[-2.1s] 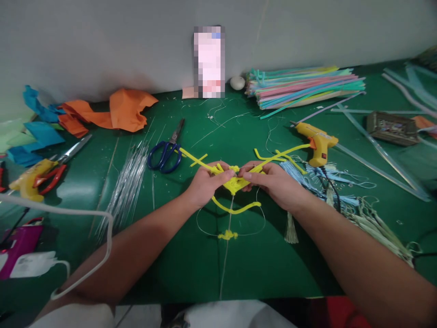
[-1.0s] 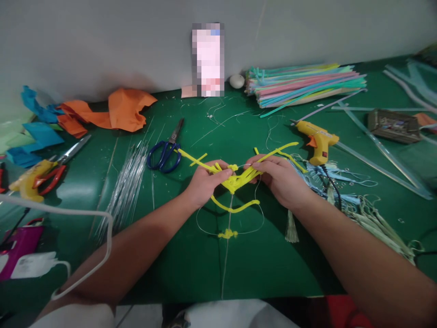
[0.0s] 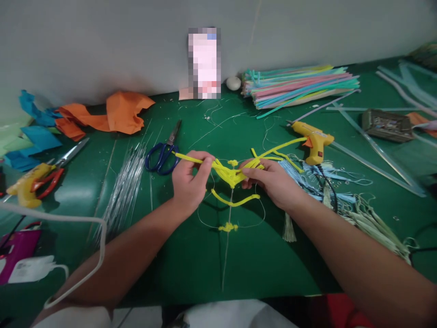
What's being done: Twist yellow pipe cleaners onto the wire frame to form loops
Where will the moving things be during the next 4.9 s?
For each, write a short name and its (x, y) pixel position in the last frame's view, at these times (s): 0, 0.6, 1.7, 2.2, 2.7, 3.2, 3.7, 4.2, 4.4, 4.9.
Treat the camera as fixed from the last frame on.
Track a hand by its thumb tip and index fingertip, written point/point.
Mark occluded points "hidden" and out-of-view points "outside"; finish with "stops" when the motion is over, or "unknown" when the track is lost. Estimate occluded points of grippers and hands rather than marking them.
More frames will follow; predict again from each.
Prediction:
left hand: (209, 158)/(215, 161) (217, 156)/(218, 156) (229, 175)/(230, 161) (227, 173)/(230, 158) (231, 180)/(233, 162) (226, 182)/(233, 161) (227, 182)/(234, 160) (227, 182)/(234, 160) (226, 183)/(233, 160) (229, 179)/(232, 161)
right hand: (239, 171)/(240, 172) (234, 179)/(234, 174) (236, 176)/(236, 174) stops

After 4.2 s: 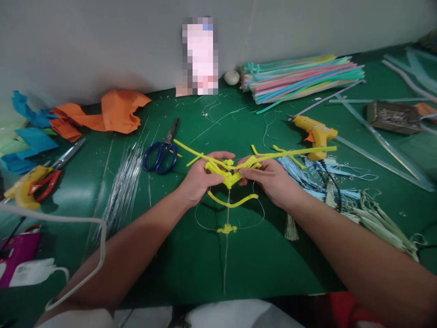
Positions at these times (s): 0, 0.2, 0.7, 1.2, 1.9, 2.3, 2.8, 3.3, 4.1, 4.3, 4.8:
left hand: (226, 181)/(233, 158) (225, 182)/(232, 157) (228, 178)/(231, 159) (230, 175)/(228, 158) (229, 173)/(229, 160) (223, 164)/(224, 160) (225, 168)/(230, 165) (226, 167)/(230, 171) (220, 162)/(223, 165) (226, 170)/(224, 168) (227, 170)/(221, 166)
right hand: (236, 170)/(236, 173) (235, 171)/(236, 173) (235, 172)/(235, 170) (234, 175)/(235, 172) (234, 173)/(235, 175) (232, 177)/(234, 181) (231, 177)/(235, 183) (243, 160)/(241, 162) (248, 159)/(254, 154) (249, 159)/(254, 155) (255, 157)/(246, 153)

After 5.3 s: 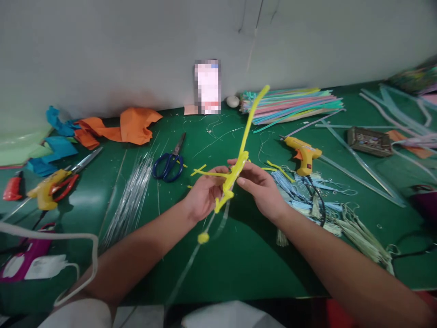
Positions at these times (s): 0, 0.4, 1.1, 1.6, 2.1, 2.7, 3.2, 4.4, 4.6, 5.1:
wire frame with yellow pipe cleaners: (227, 191) (236, 182) (238, 190) (236, 193) stops
left hand: (229, 178)/(227, 172) (236, 191)/(239, 191) (228, 173)/(233, 172) (234, 177)/(231, 178) (232, 180)/(231, 180) (236, 186)/(233, 184) (230, 181)/(229, 180) (232, 178)/(230, 180) stops
right hand: (236, 181)/(234, 171) (250, 172)/(254, 170) (237, 173)/(242, 176) (241, 173)/(239, 176) (243, 172)/(239, 173) (242, 171)/(242, 168) (241, 178)/(239, 166) (242, 174)/(241, 179) (239, 174)/(240, 176) (243, 174)/(238, 177)

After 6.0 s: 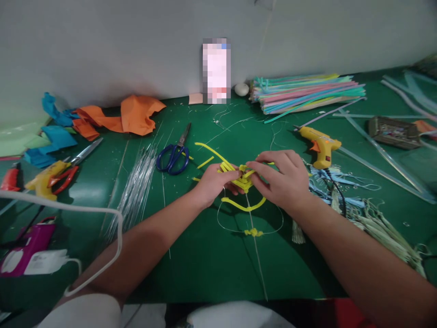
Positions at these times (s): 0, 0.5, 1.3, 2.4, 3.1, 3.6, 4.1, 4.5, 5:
wire frame with yellow pipe cleaners: (246, 189) (246, 189) (247, 189) (249, 191) (253, 209) (249, 198) (256, 193) stops
left hand: (243, 173)/(241, 174) (244, 175)/(243, 175) (243, 174)/(241, 175) (240, 164)/(242, 177) (248, 171)/(241, 184) (248, 173)/(246, 176) (243, 172)/(241, 177) (242, 170)/(243, 175) (241, 168)/(248, 171)
right hand: (252, 170)/(249, 167) (255, 171)/(246, 163) (254, 172)/(246, 163) (248, 178)/(245, 170) (250, 199)/(257, 201) (246, 188)/(250, 190) (249, 174)/(251, 178) (248, 176)/(249, 179) (246, 173)/(248, 177)

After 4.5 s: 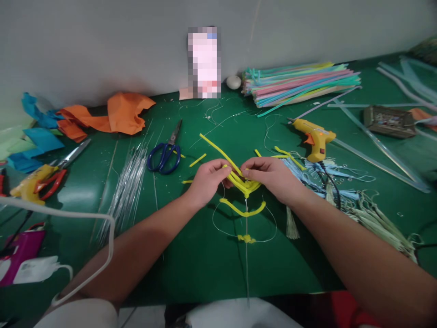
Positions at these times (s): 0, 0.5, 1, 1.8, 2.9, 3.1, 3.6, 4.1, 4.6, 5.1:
wire frame with yellow pipe cleaners: (247, 191) (246, 190) (240, 190) (240, 188) (241, 183) (241, 184) (242, 186) stops
left hand: (233, 168)/(235, 172) (231, 165)/(239, 168) (238, 174)/(238, 167) (235, 169)/(224, 165) (255, 207)/(252, 201) (263, 225)/(262, 211) (204, 155)/(191, 131) (222, 166)/(234, 155) (233, 164)/(226, 162) (239, 172)/(237, 169)

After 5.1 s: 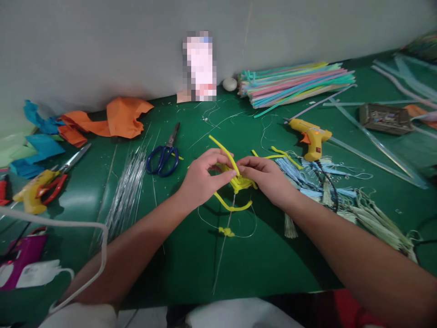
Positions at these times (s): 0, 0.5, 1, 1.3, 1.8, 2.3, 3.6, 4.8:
wire frame with yellow pipe cleaners: (236, 189) (235, 190) (233, 189) (233, 190) (232, 191) (231, 191) (227, 194) (227, 193)
left hand: (236, 173)/(234, 170) (238, 175)/(232, 180) (236, 175)/(231, 179) (236, 172)/(230, 174) (233, 170)/(229, 170) (235, 173)/(233, 167) (227, 166)/(223, 163) (222, 163)/(227, 160)
right hand: (235, 170)/(235, 173) (237, 172)/(235, 172) (232, 181)/(235, 173) (232, 182)/(234, 173) (234, 176)/(233, 174) (235, 188)/(236, 177) (230, 190)/(233, 184) (231, 189)/(234, 181)

